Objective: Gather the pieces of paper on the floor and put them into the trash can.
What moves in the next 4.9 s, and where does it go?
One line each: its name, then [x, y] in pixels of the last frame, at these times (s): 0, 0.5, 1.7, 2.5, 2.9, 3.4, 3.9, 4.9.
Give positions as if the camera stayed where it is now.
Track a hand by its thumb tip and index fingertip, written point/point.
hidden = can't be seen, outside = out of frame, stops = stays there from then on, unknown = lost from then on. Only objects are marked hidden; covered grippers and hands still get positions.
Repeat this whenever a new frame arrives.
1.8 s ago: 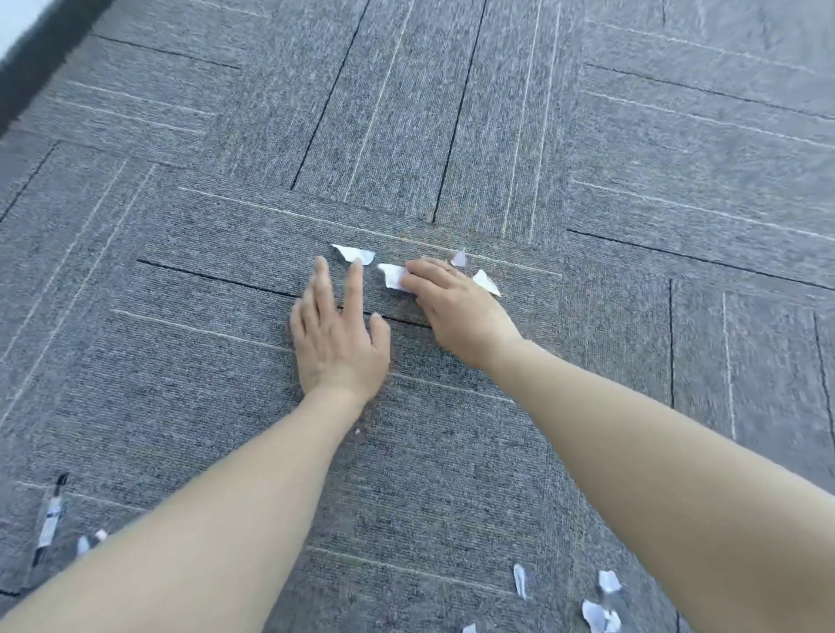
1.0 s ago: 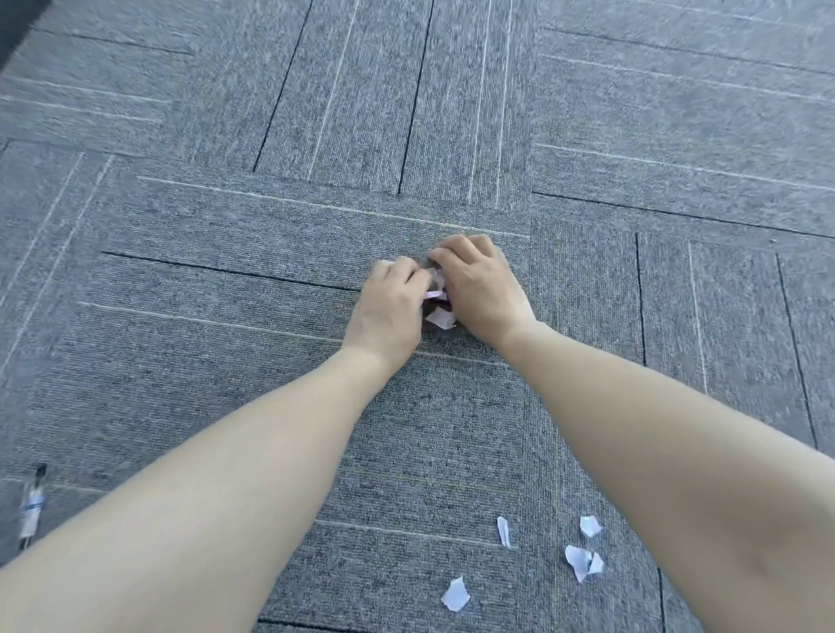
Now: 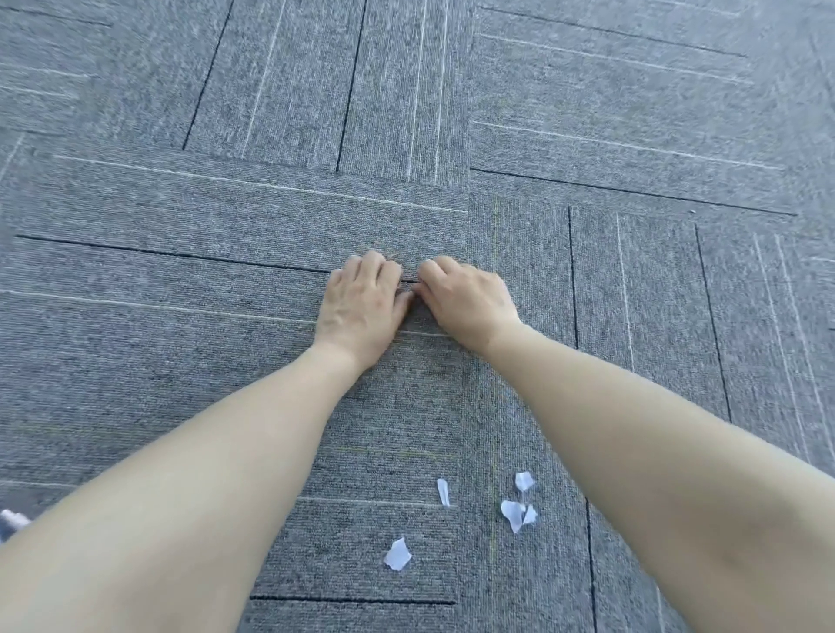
white paper scraps: hidden hidden [416, 528] [407, 521] [403, 531] hidden hidden [548, 479]
pointed white paper scrap: hidden hidden [309, 379] [309, 379] [309, 379] [309, 379] [323, 384] [556, 479]
left hand: [410, 288]/[392, 275] [356, 276]/[339, 326] [411, 484]/[398, 501] [393, 523]/[381, 546] [409, 555]/[390, 505] [293, 411]/[289, 420] [310, 368]/[299, 371] [554, 451]/[544, 479]
right hand: [414, 279]/[431, 278] [512, 307]/[541, 346] [553, 477]/[567, 509] [570, 476]/[585, 489] [423, 518]/[421, 497] [448, 488]/[453, 501] [466, 548]/[481, 565] [559, 507]/[573, 540]

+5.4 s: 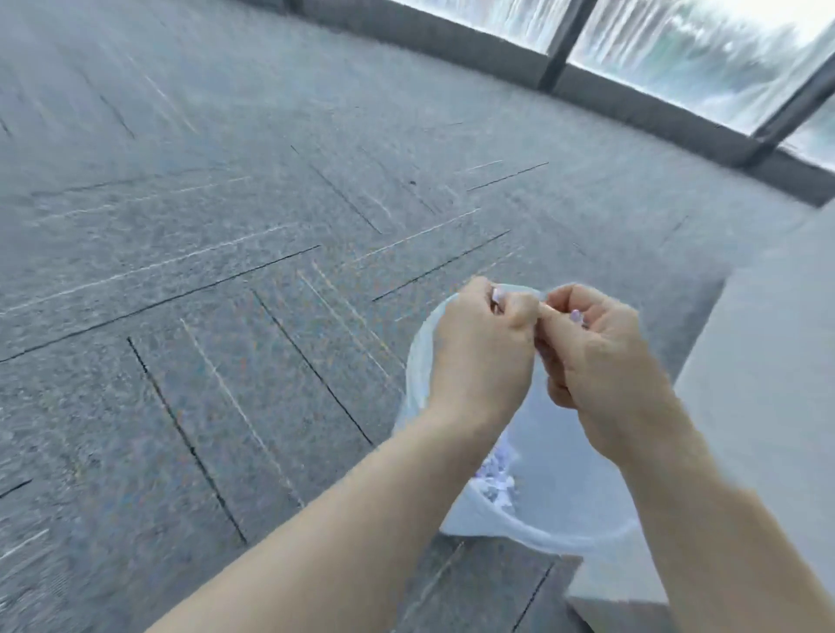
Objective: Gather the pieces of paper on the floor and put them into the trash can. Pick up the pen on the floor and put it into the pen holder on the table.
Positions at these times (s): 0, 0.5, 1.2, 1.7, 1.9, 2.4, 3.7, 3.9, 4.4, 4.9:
white paper scraps: [500, 299] [492, 441] stops
left hand: [518, 298]/[520, 321] [484, 302]/[506, 322] unknown
right hand: [518, 310]/[536, 333] [502, 278]/[510, 305] outside outside outside outside unknown

